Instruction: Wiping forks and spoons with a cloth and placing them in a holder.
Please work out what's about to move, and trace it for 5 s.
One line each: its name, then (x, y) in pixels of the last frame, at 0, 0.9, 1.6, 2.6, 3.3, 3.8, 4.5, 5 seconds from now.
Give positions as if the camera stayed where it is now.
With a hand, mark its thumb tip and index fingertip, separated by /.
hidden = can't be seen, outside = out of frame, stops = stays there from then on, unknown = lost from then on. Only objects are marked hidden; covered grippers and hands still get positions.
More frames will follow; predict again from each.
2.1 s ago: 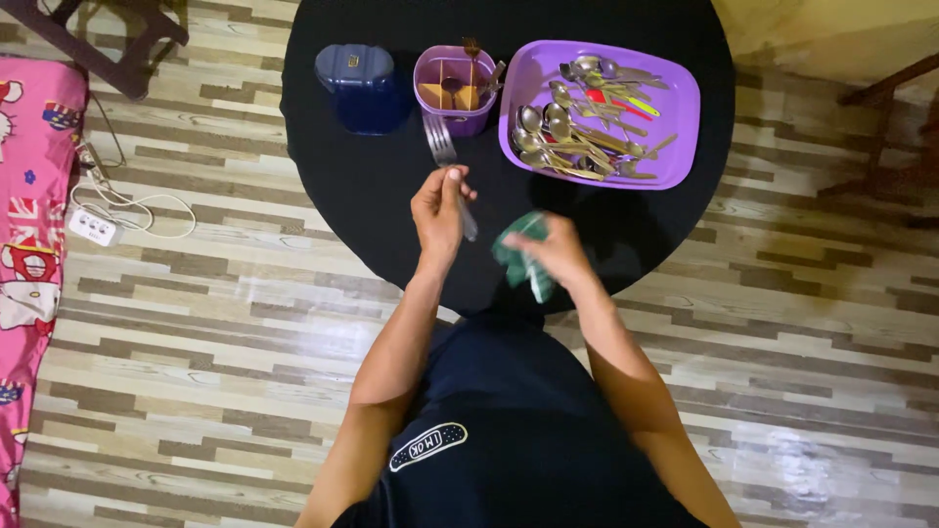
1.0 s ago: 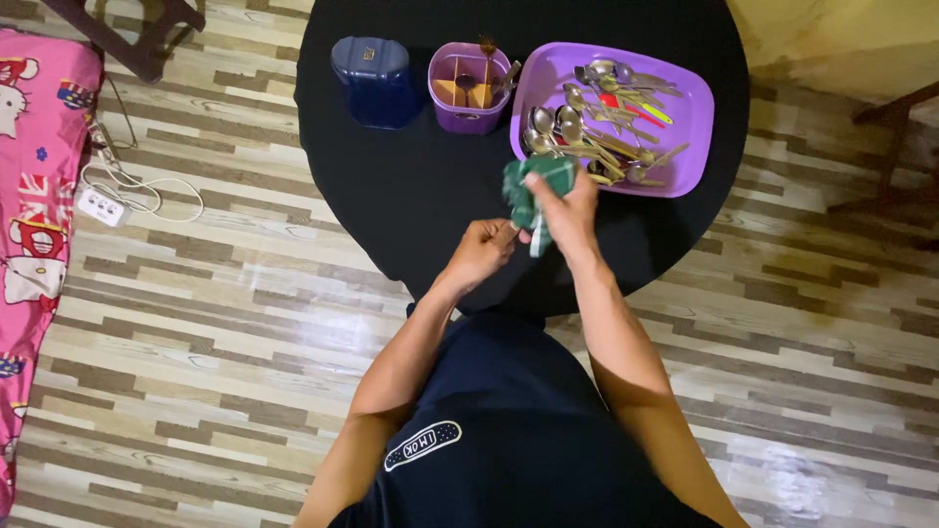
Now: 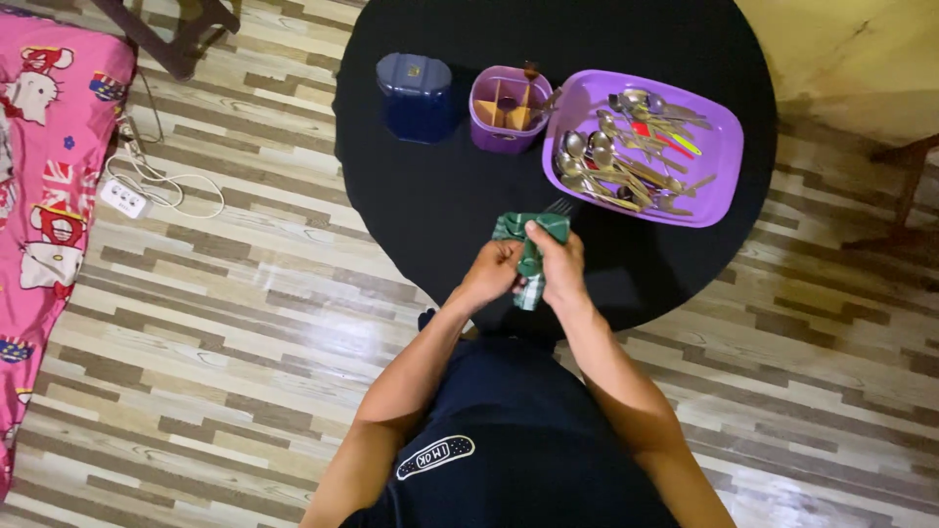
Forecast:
metal fork: (540, 229) (556, 228) (565, 247) (610, 272) (533, 238) hidden hidden hidden
green checked cloth: (528, 246) (529, 245) (546, 297) (612, 302) (521, 306) (558, 245) (559, 215) (551, 205)
left hand: (525, 242)/(527, 266) (507, 270)/(512, 289) (534, 298)/(535, 316) (564, 327)/(567, 343) (538, 241)/(542, 244) (541, 261)/(552, 255) (545, 230)/(534, 252) (521, 230)/(522, 241)
right hand: (530, 228)/(530, 231) (536, 227)/(538, 229) (540, 270)/(544, 269) (605, 263)/(604, 265) (512, 284)/(522, 280) (570, 230)/(569, 228) (551, 203)/(563, 201) (538, 187)/(553, 183)

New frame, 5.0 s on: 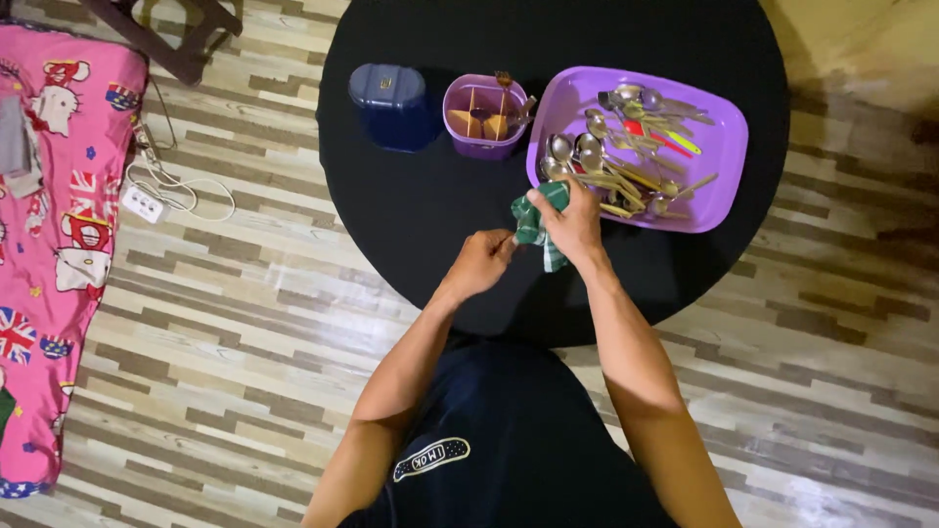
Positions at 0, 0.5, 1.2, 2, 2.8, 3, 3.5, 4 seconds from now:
metal fork: hidden hidden (504, 186) (526, 123) hidden hidden hidden hidden
green checked cloth: (540, 219) (513, 202) (499, 247) (513, 233) stops
left hand: (513, 238)/(516, 247) (507, 210)/(512, 223) (500, 196)/(502, 189) (523, 128)/(527, 118) (517, 127)/(523, 109) (520, 141)/(524, 108) (552, 176)/(547, 160) (605, 201)/(608, 176)
right hand: (530, 193)/(547, 186) (515, 187)/(524, 187) (497, 230)/(506, 197) (537, 117)/(537, 107) (533, 145)/(542, 116) (530, 160)/(545, 113) (575, 177)/(584, 164) (652, 196)/(660, 185)

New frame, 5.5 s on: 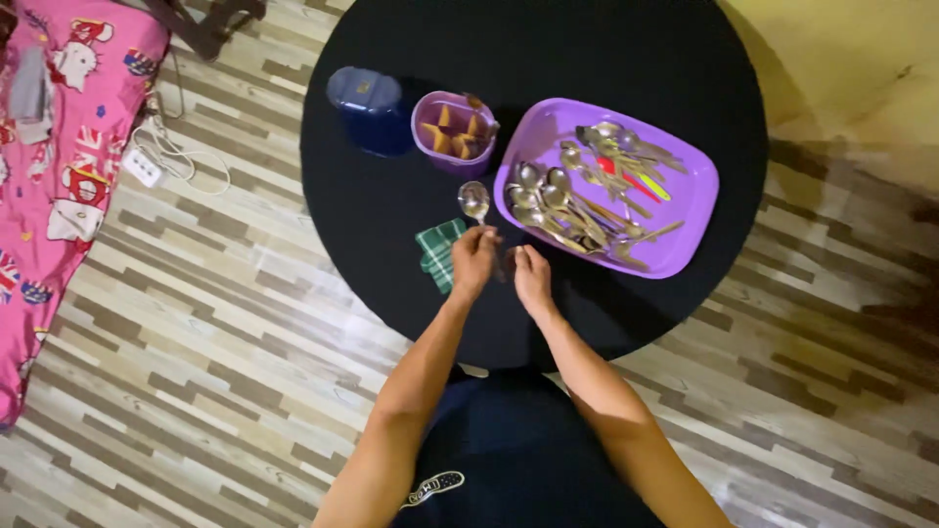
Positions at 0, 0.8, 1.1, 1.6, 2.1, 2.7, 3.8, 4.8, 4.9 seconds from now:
green checked cloth: (440, 252) (443, 239) (449, 248) (458, 288) (476, 254) (461, 255) (457, 243) (496, 288) (529, 261)
large metal spoon: (483, 227) (418, 237) (424, 262) (435, 310) (486, 260) (484, 250) (494, 215) (424, 200) (436, 209)
left hand: (492, 235)/(497, 233) (415, 241)/(428, 246) (432, 272)/(433, 279) (421, 320)/(428, 317) (463, 280)/(466, 289) (453, 284)/(457, 295) (458, 265)/(466, 271) (424, 197)/(431, 207) (432, 208)/(439, 216)
right hand: (517, 250)/(511, 250) (449, 243)/(445, 234) (448, 240)/(456, 228) (474, 299)/(461, 277) (485, 249)/(486, 244) (467, 253)/(469, 250) (465, 238)/(467, 233) (494, 284)/(502, 275) (555, 263)/(550, 240)

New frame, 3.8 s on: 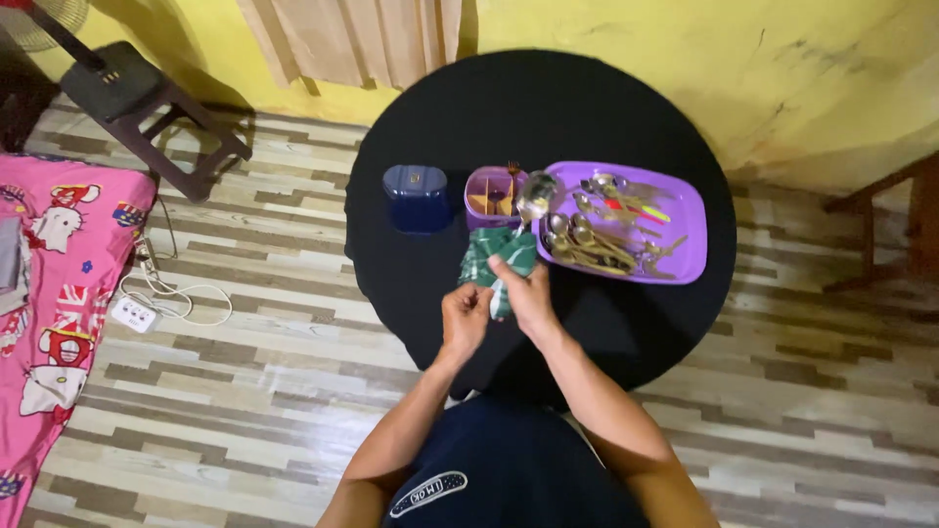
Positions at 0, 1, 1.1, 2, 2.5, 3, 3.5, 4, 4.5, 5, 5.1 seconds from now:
green checked cloth: (494, 261) (529, 302) (557, 264) (500, 263) (522, 231) (515, 231) (512, 240) (512, 236) (520, 219) (501, 267) (494, 275)
large metal spoon: (515, 238) (463, 229) (473, 235) (482, 288) (507, 263) (509, 244) (512, 226) (515, 230) (508, 234) (495, 235) (480, 243)
left hand: (489, 291)/(497, 295) (463, 226)/(468, 234) (471, 234)/(476, 241) (484, 291)/(481, 288) (496, 270)/(499, 275) (493, 266)/(496, 268) (489, 275)/(496, 277) (490, 284)/(492, 304) (494, 288)/(503, 307) (464, 261)/(462, 255) (474, 251)/(476, 244)
right hand: (498, 257)/(497, 255) (525, 300)/(527, 293) (578, 261)/(566, 247) (516, 276)/(499, 254) (520, 237)/(523, 223) (511, 246)/(514, 233) (509, 248)/(512, 235) (511, 244)/(510, 227) (510, 232)/(511, 218) (492, 280)/(491, 272) (487, 287)/(487, 281)

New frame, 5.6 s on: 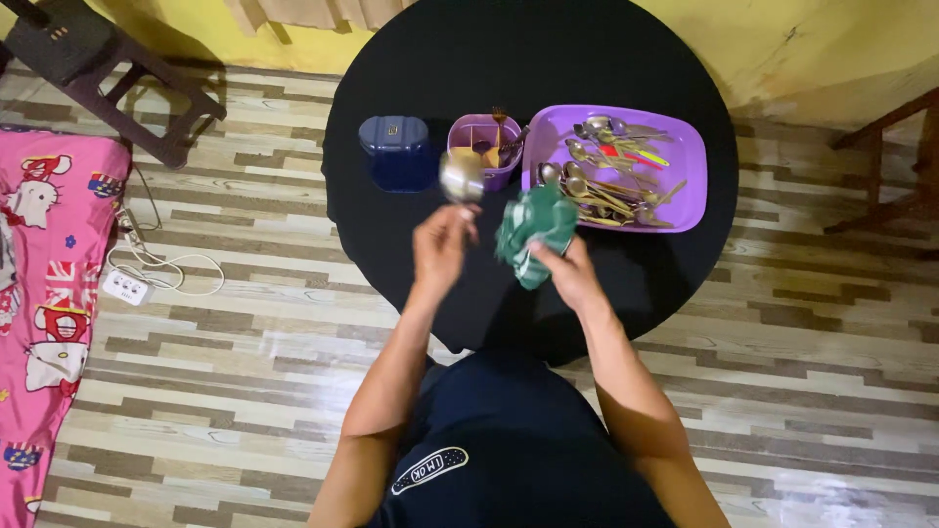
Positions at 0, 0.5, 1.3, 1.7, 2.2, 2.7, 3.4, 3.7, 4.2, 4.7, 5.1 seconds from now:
green checked cloth: (534, 232) (539, 214) (533, 216) (511, 255) (565, 202) (567, 206) (555, 222) (556, 224) (526, 227) (487, 234) (513, 232)
large metal spoon: (467, 210) (488, 225) (521, 250) (489, 267) (538, 243) (542, 236) (547, 209) (550, 220) (523, 210) (496, 201) (518, 211)
left hand: (456, 209)/(467, 217) (519, 261)/(519, 260) (513, 265)/(523, 274) (489, 269)/(494, 272) (519, 262)/(524, 277) (525, 270)/(529, 276) (536, 268)/(540, 277) (537, 275)/(542, 281) (515, 274)/(523, 280) (476, 266)/(484, 274) (488, 268)/(492, 276)
right hand: (530, 248)/(526, 234) (540, 208)/(541, 195) (527, 222)/(529, 213) (537, 257)/(526, 229) (562, 202)/(565, 193) (558, 213)/(558, 204) (548, 245)/(547, 237) (567, 212)/(561, 203) (520, 234)/(520, 222) (482, 244)/(483, 230) (509, 228)/(512, 217)

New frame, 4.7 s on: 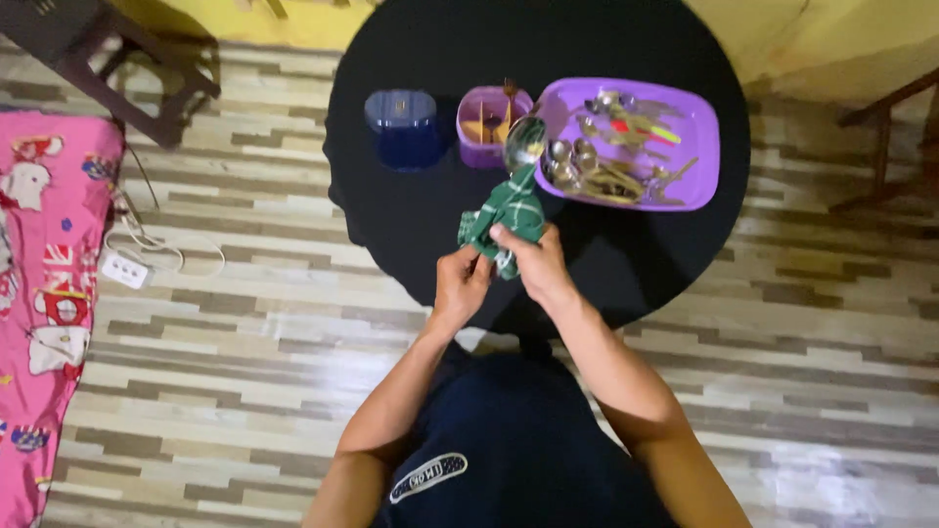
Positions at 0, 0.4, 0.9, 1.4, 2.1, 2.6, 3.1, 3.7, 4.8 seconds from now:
green checked cloth: (500, 220) (527, 218) (569, 185) (543, 236) (548, 191) (554, 162) (531, 167) (559, 153) (562, 181)
large metal spoon: (509, 186) (533, 196) (569, 181) (527, 195) (510, 220) (476, 223) (500, 211) (510, 213) (550, 185)
left hand: (488, 253)/(496, 260) (501, 255)/(505, 262) (544, 248)/(547, 255) (509, 237)/(510, 228) (500, 229)/(510, 232) (472, 232)/(472, 230) (499, 216)/(499, 213) (510, 217)/(510, 217) (520, 236)/(526, 245)
right hand: (495, 230)/(496, 215) (524, 214)/(526, 203) (560, 195)/(563, 184) (538, 244)/(538, 241) (545, 205)/(541, 195) (569, 184)/(565, 159) (528, 194)/(520, 175) (551, 159)/(566, 147) (552, 173)/(560, 161)

